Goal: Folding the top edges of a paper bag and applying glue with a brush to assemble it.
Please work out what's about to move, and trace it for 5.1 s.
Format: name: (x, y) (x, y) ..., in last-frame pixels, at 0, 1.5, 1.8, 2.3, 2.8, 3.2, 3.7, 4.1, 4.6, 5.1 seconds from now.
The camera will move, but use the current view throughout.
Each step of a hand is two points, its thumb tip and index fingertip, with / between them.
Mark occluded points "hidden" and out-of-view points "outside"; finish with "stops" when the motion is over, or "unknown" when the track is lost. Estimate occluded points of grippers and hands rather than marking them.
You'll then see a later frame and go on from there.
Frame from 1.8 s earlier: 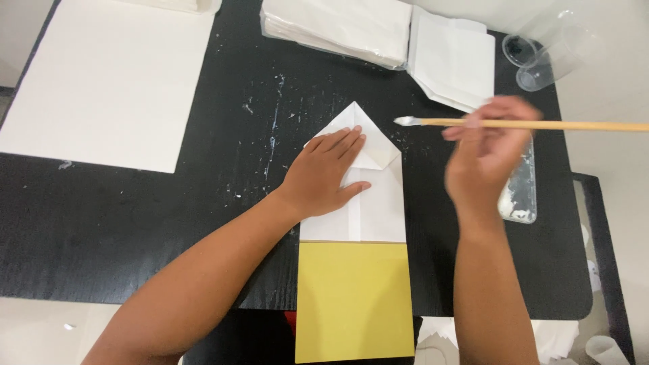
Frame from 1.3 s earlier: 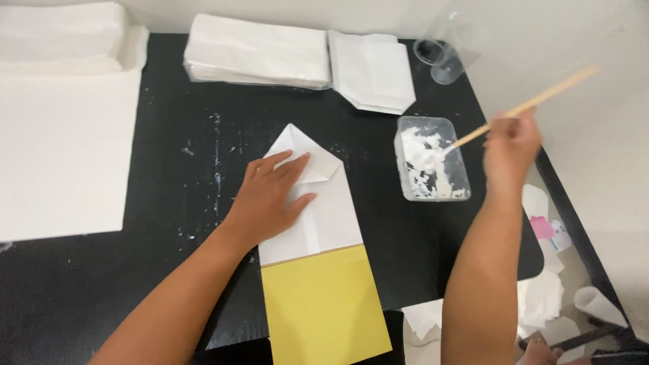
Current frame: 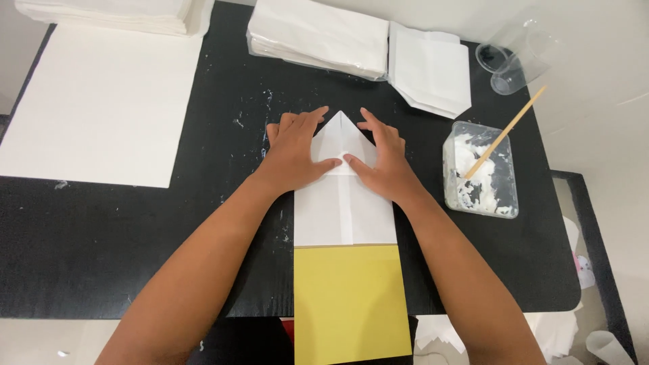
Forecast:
left hand: (335, 164)/(326, 110) (336, 170)/(335, 162) (336, 170)/(332, 158) (332, 171)/(332, 161) (329, 169)/(320, 148) (329, 169)/(318, 145) (336, 171)/(328, 160) (333, 170)/(330, 159) (331, 170)/(316, 143) (332, 169)/(312, 141)
right hand: (349, 160)/(363, 111) (352, 169)/(346, 161) (352, 168)/(347, 161) (352, 169)/(347, 161) (359, 158)/(357, 150) (349, 171)/(344, 161) (352, 172)/(346, 163) (349, 175)/(343, 167) (361, 162)/(352, 156) (373, 151)/(371, 140)

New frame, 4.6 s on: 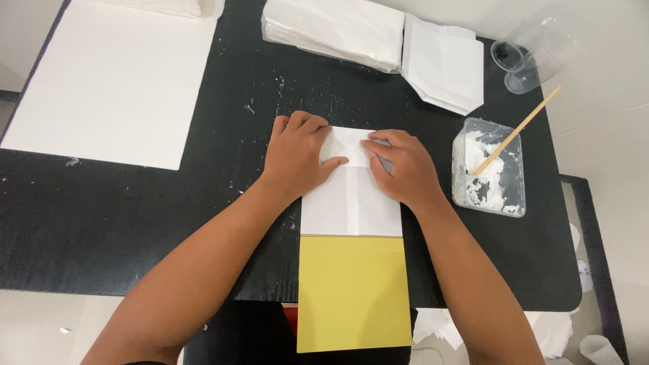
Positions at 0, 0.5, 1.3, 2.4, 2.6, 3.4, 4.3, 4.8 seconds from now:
white paper bag: (352, 184) (352, 183) (351, 182) (351, 182) (351, 182) (351, 182) (347, 204) (402, 185)
yellow cardboard template: (354, 281) (354, 281) (354, 281) (354, 281) (354, 281) (354, 281) (339, 306) (333, 277)
left hand: (342, 160)/(328, 132) (343, 158)/(324, 130) (342, 158)/(344, 152) (342, 162)/(345, 154) (337, 161)/(331, 136) (337, 161)/(331, 140) (339, 145)/(339, 117) (314, 122)/(356, 121)
right hand: (371, 153)/(363, 146) (384, 142)/(382, 132) (360, 168)/(354, 148) (367, 162)/(364, 152) (366, 160)/(364, 144) (364, 165)/(366, 144) (377, 156)/(390, 127) (454, 145)/(471, 123)

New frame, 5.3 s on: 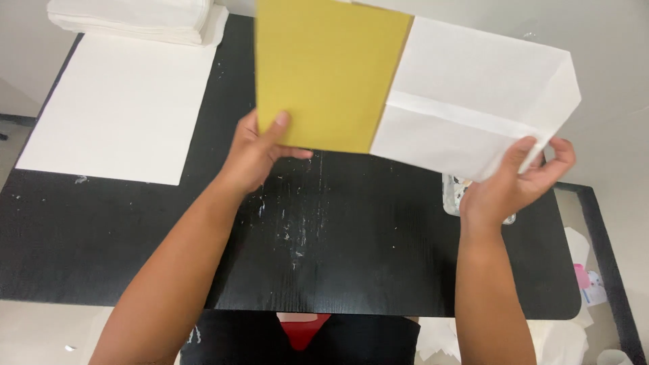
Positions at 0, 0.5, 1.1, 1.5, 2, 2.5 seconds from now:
white paper bag: (475, 99) (441, 95) (441, 97) (564, 98) (479, 60) (425, 70)
yellow cardboard template: (335, 79) (303, 72) (309, 74) (250, 40) (222, 40) (209, 40)
left hand: (286, 117)/(296, 100) (246, 105)/(262, 88) (248, 102)/(264, 87) (166, 68)/(176, 53) (155, 71)/(166, 60) (152, 70)/(168, 60)
right hand: (532, 137)/(547, 141) (494, 133)/(490, 142) (495, 134)/(492, 144) (604, 152)/(603, 154) (508, 134)/(515, 96) (431, 87)/(439, 86)

